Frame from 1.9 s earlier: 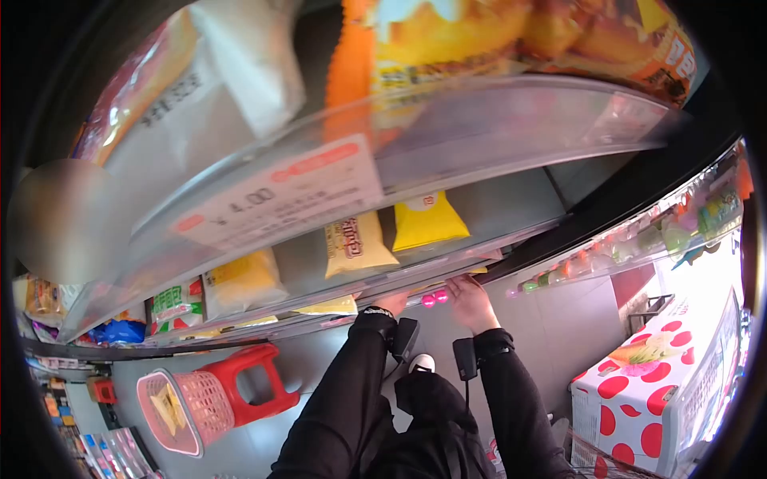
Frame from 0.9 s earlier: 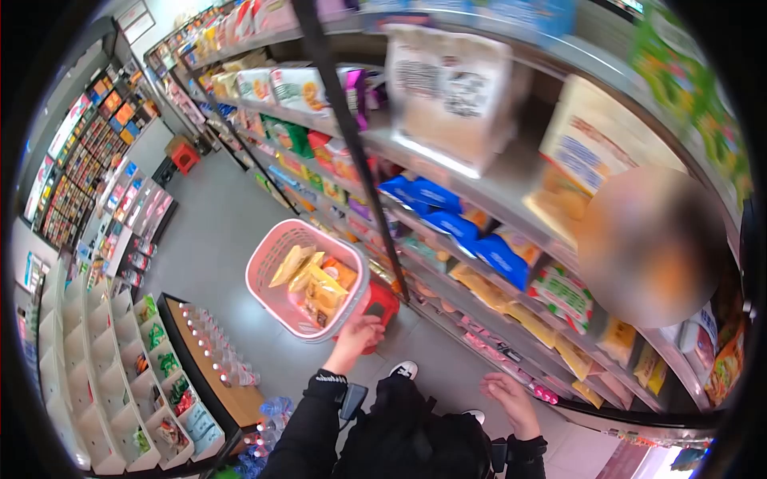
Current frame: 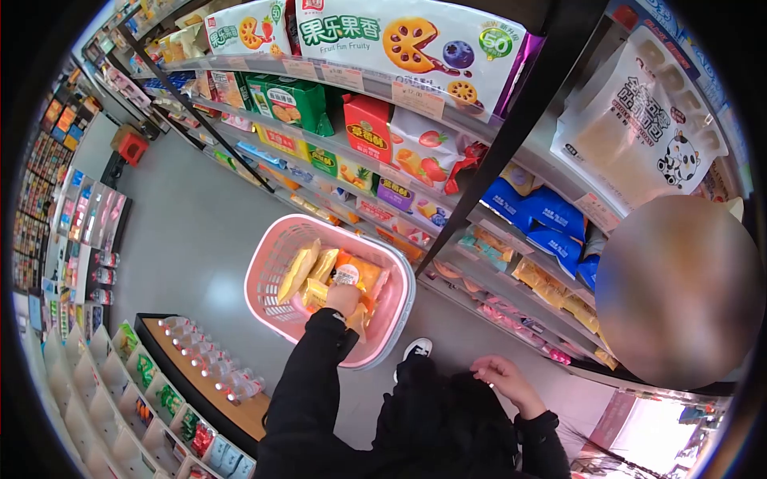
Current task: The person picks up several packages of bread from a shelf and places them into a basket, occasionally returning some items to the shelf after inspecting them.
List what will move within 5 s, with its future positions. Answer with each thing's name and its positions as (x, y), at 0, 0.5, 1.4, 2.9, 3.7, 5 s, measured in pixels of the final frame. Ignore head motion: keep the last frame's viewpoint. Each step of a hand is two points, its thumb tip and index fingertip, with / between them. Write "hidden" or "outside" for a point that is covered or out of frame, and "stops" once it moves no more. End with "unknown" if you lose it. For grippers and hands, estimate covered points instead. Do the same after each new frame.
yellow bread pack with brown label: (321, 296) (330, 301) (566, 368) (609, 362) stops
left hand: (353, 301)/(353, 297) (292, 322)/(292, 313) (534, 388)/(538, 361) (604, 346)/(603, 345) (597, 360)/(593, 359) (289, 287)/(301, 285)
right hand: (481, 371)/(475, 365) (448, 368)/(442, 360) (585, 409)/(588, 377) (620, 376)/(616, 369) (614, 385)/(610, 378) (498, 367)/(492, 359)

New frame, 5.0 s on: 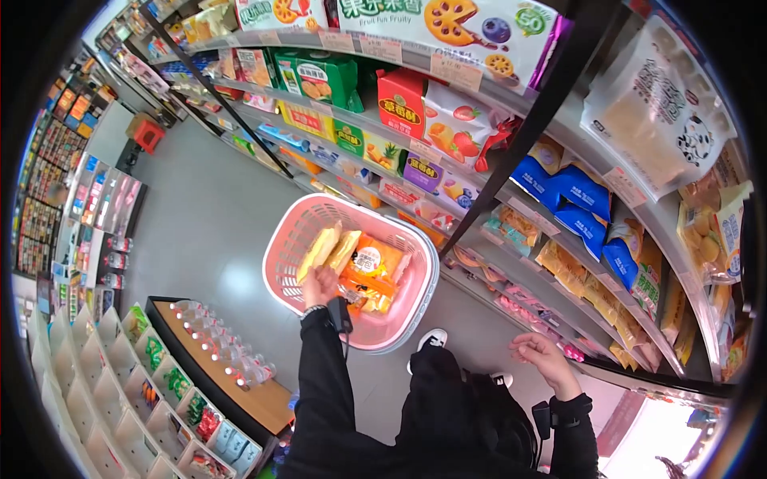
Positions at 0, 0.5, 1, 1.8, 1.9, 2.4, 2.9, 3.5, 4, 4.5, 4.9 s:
yellow bread pack with brown label: (318, 253) (316, 253) (357, 284) (544, 350) (550, 362) (566, 405) (578, 359) (584, 330) stops
left hand: (309, 267)/(321, 266) (311, 259)/(314, 258) (318, 317)/(321, 298) (502, 290)/(514, 302) (535, 302)/(532, 317) (575, 396)/(570, 393) (582, 364)/(581, 362) (586, 317)/(583, 315) (587, 332)/(590, 324) (536, 361)/(536, 357) (385, 291)/(388, 284)
right hand: (522, 350)/(516, 342) (524, 343)/(519, 336) (485, 317)/(479, 307) (589, 382)/(582, 363) (593, 389)/(586, 373) (604, 409)/(594, 403) (608, 398)/(595, 396) (609, 357)/(602, 347) (603, 359)/(598, 353) (584, 377)/(580, 368) (525, 357)/(519, 346)

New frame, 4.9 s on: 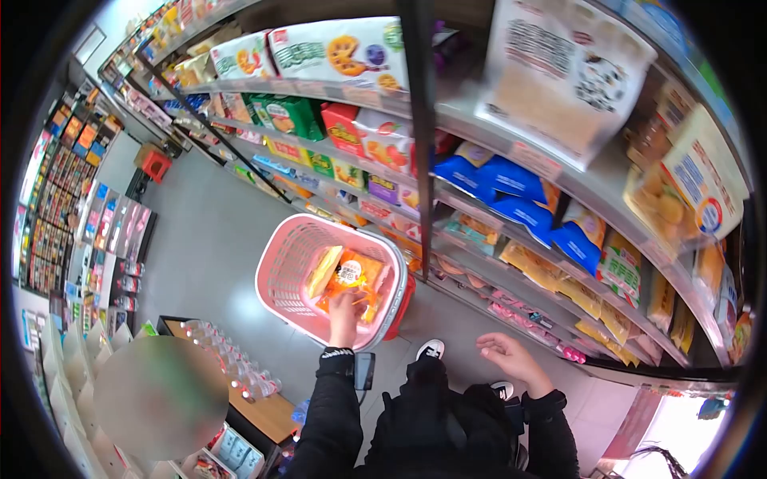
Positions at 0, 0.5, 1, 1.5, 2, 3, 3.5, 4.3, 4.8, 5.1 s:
yellow bread pack with brown label: (322, 272) (322, 272) (323, 269) (325, 269) (322, 275) (572, 363) (602, 347) (609, 342) hidden hidden
left hand: (351, 294)/(356, 288) (303, 282)/(312, 287) (309, 281)/(315, 280) (312, 280)/(317, 277) (306, 303)/(310, 299) (545, 362)/(548, 354) (588, 331)/(587, 323) (588, 324)/(585, 316) (518, 352)/(519, 347) (434, 327)/(438, 318)
right hand: (484, 352)/(480, 341) (468, 342)/(465, 334) (475, 344)/(473, 338) (473, 348)/(471, 341) (458, 346)/(456, 340) (581, 390)/(575, 383) (609, 362)/(605, 358) (610, 355)/(606, 347) (571, 358)/(565, 353) (514, 344)/(507, 339)

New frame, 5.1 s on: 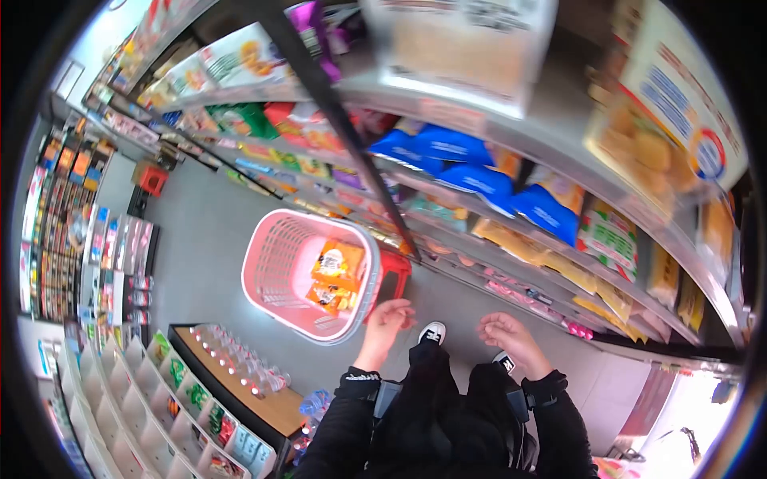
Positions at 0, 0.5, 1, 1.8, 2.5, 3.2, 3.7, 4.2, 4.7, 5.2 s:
orange bread pack: (338, 262) (338, 262) (336, 257) (370, 261) (528, 326) (536, 289) hidden hidden hidden hidden
left hand: (403, 313)/(408, 303) (331, 285)/(333, 282) (332, 270)/(335, 274) (338, 282)/(347, 276) (477, 315)/(487, 315) (510, 280)/(514, 276) (532, 246)/(530, 240) (443, 334)/(447, 328) (328, 282)/(330, 280) (323, 271)/(326, 274)
right hand: (490, 328)/(484, 323) (429, 315)/(425, 312) (443, 313)/(440, 311) (415, 291)/(396, 287) (546, 343)/(541, 324) (562, 310)/(556, 305) (573, 287)/(568, 284) (523, 321)/(518, 316) (445, 315)/(442, 311) (443, 329)/(443, 324)

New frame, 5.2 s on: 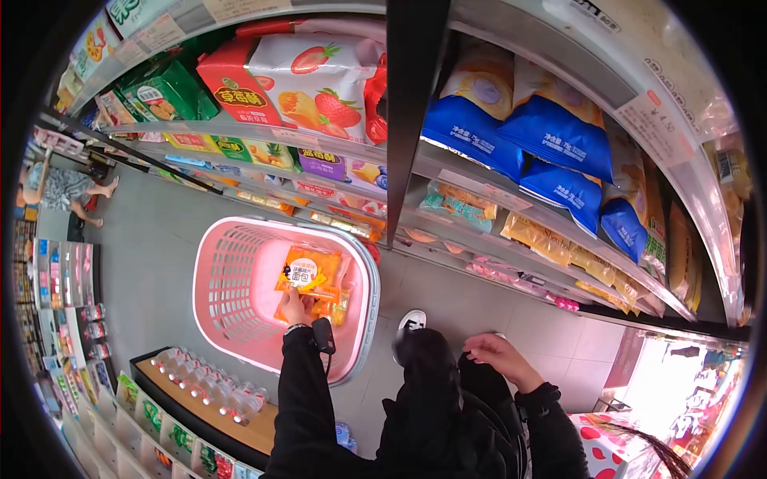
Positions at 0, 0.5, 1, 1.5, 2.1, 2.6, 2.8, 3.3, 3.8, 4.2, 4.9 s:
orange bread pack: (309, 273) (284, 315) (503, 319) (555, 317) (549, 276) (546, 272) stops
orange bread pack: (326, 308) (326, 308) (326, 308) (326, 308) (326, 308) (326, 308) (326, 308) (326, 308) (308, 284) (299, 286) (470, 422)
left hand: (292, 286)/(296, 289) (245, 337)/(248, 327) (468, 353)/(456, 321) (528, 317)/(530, 317) (538, 255)/(535, 240) (533, 268)/(533, 257) (507, 287)/(502, 273) (296, 305)/(295, 293) (308, 306)/(308, 305) (286, 295)/(287, 293) (438, 429)/(451, 408)
right hand: (475, 352)/(468, 344) (430, 362)/(417, 347) (523, 341)/(507, 323) (576, 323)/(565, 311) (563, 277)/(565, 265) (556, 278)/(559, 266) (554, 307)/(553, 289) (491, 350)/(479, 338) (468, 348)/(460, 341) (469, 351)/(460, 347) (516, 406)/(502, 351)

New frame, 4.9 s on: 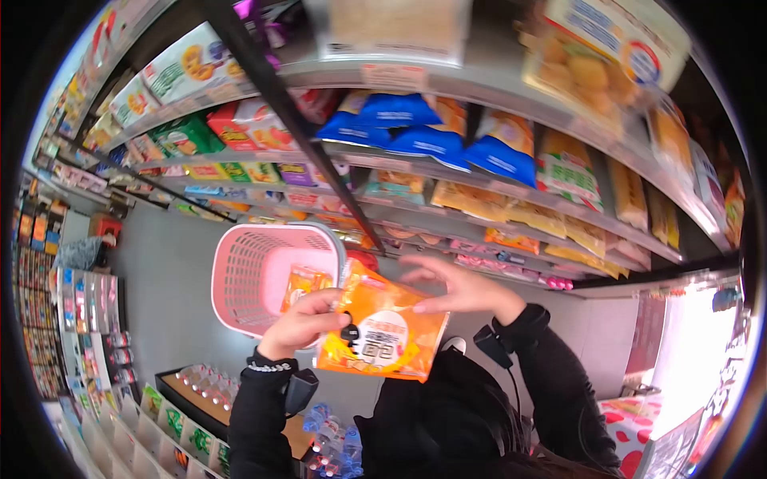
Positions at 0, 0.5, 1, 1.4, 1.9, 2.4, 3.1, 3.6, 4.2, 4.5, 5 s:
orange bread pack: (383, 327) (494, 355) (491, 298) (463, 286) (452, 275) (434, 260) (435, 228) (442, 226) (443, 225) hidden hidden
left hand: (347, 319)/(360, 306) (459, 319)/(483, 329) (473, 336)/(475, 320) (448, 309)/(446, 298) (441, 302)/(437, 287) (405, 261)/(419, 260) (442, 248)/(445, 246) (418, 233)/(419, 226) (416, 208)/(414, 204) (426, 201)/(425, 197) (411, 263)/(413, 253)
right hand: (419, 310)/(404, 268) (520, 353)/(502, 345) (507, 307)/(497, 299) (494, 295)/(483, 287) (477, 282)/(470, 272) (453, 245)/(444, 243) (473, 241)/(464, 235) (470, 243)/(468, 239) (461, 235)/(468, 221) (467, 214)/(472, 213) (438, 283)/(442, 264)

